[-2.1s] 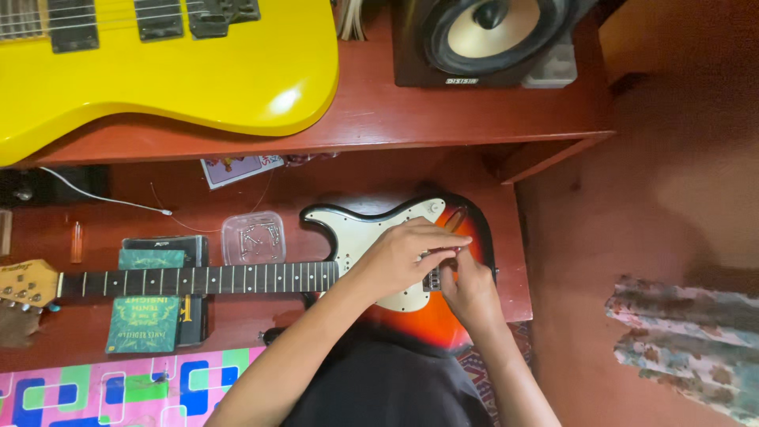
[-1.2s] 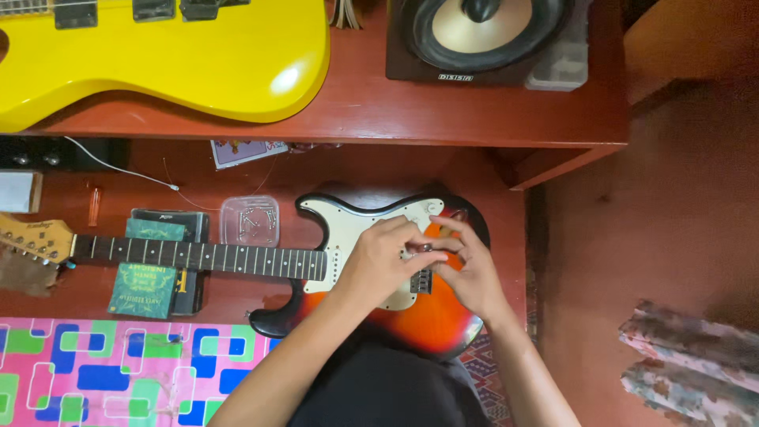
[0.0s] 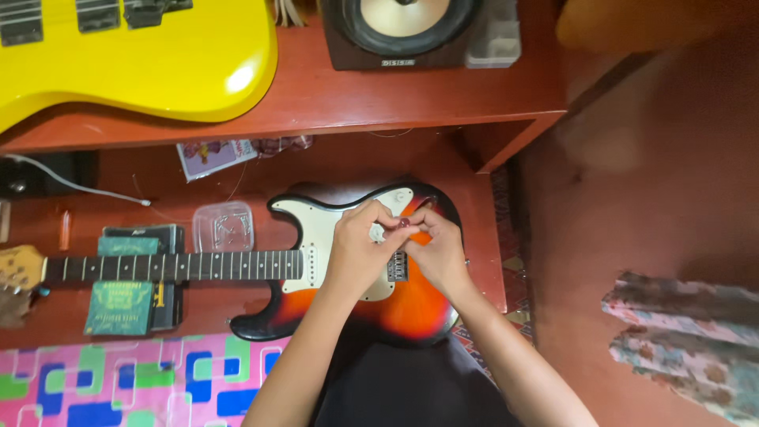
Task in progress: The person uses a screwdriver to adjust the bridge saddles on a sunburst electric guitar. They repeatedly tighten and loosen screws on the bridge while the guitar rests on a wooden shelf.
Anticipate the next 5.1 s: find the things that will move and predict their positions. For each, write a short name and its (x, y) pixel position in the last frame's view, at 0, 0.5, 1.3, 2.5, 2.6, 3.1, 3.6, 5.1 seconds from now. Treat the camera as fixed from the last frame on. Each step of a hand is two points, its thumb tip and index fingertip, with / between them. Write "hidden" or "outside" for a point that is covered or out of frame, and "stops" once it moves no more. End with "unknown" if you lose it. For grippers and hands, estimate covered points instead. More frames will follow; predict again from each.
red-handled screwdriver: (403, 223) (393, 228) (388, 239) (389, 226) (387, 229) (392, 225) (391, 225) (387, 240)
left hand: (412, 230)/(399, 227) (406, 237)/(392, 229) (389, 249)/(386, 238) (398, 230)/(390, 210) (389, 234)/(392, 217) (404, 230)/(395, 221) (408, 228)/(391, 223) (391, 248)/(393, 240)
right hand: (398, 233)/(398, 223) (396, 249)/(397, 226) (395, 250)/(398, 232) (395, 241)/(390, 226) (398, 242)/(394, 209) (401, 243)/(392, 217) (393, 250)/(389, 225) (393, 256)/(400, 216)

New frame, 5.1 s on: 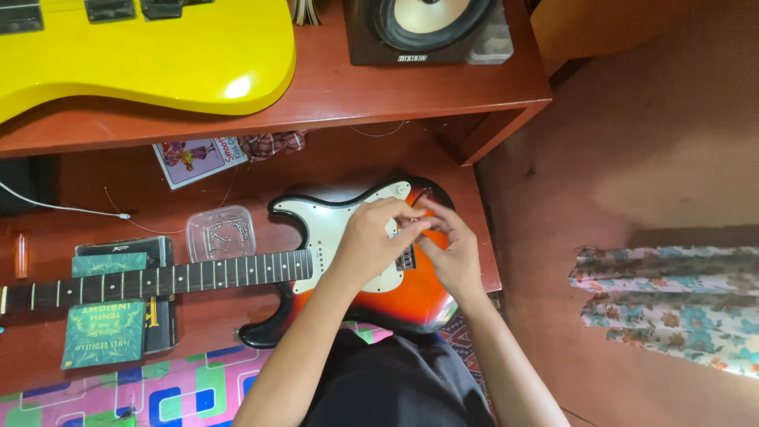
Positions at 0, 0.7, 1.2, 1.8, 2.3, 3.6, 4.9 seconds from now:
red-handled screwdriver: (414, 222) (416, 223) (416, 219) (456, 235) (445, 268) (448, 253) (423, 205)
left hand: (425, 227)/(426, 219) (424, 230)/(424, 220) (441, 226)/(427, 193) (397, 241)/(396, 237) stops
right hand: (415, 239)/(421, 201) (409, 235)/(410, 222) (415, 232)/(410, 219) (465, 242)/(456, 226) (459, 268)/(440, 274) (445, 252)/(442, 245) (424, 206)/(411, 198)

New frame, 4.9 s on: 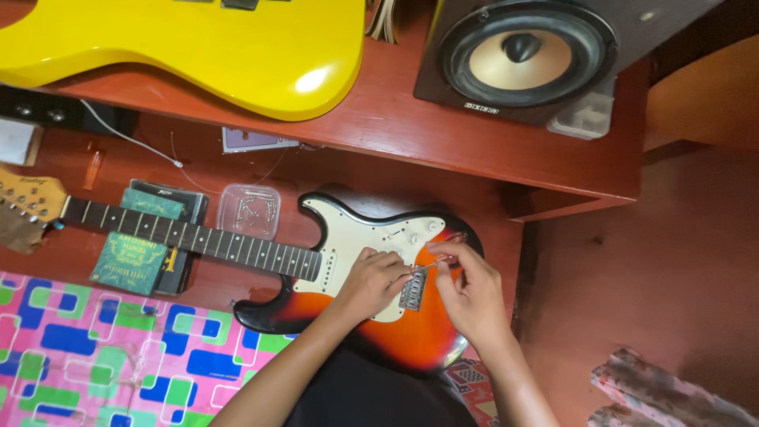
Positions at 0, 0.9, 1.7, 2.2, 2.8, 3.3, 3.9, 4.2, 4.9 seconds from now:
red-handled screwdriver: (440, 263) (443, 270) (373, 312) (373, 318) (483, 284) (469, 289) (452, 303) (449, 305) (428, 328)
left hand: (410, 276)/(412, 278) (414, 278)/(415, 275) (412, 284)/(413, 283) (407, 295)/(412, 284) (411, 279)/(412, 278) (407, 271)/(406, 273) (415, 268)/(409, 274) (275, 203)/(273, 210) (374, 298)/(379, 286)
right hand: (441, 265)/(429, 252) (448, 277)/(441, 258) (406, 296)/(388, 291) (400, 313)/(393, 297) (464, 286)/(470, 281) (450, 296)/(456, 290) (434, 298)/(433, 297) (437, 298)/(436, 298) (431, 320)/(417, 319)

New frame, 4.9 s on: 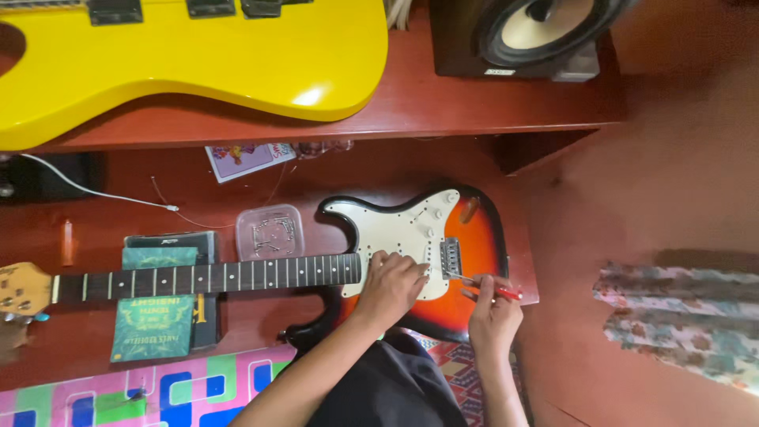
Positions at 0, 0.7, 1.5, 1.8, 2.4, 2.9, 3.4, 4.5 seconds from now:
red-handled screwdriver: (489, 287) (476, 285) (470, 252) (477, 257) (483, 259) (483, 258) (482, 269) (482, 259)
left hand: (428, 278)/(427, 267) (437, 274)/(438, 272) (483, 256)/(476, 249) (489, 258)/(493, 251) (491, 260)/(497, 241) (504, 254)/(494, 249) (497, 271)/(500, 263) (486, 270)/(492, 258)
right hand: (491, 278)/(473, 284) (476, 273)/(464, 281) (468, 268)/(474, 250) (471, 263)/(469, 256) (475, 263)/(470, 258) (478, 265)/(479, 261) (478, 278)/(469, 269) (475, 273)/(483, 259)

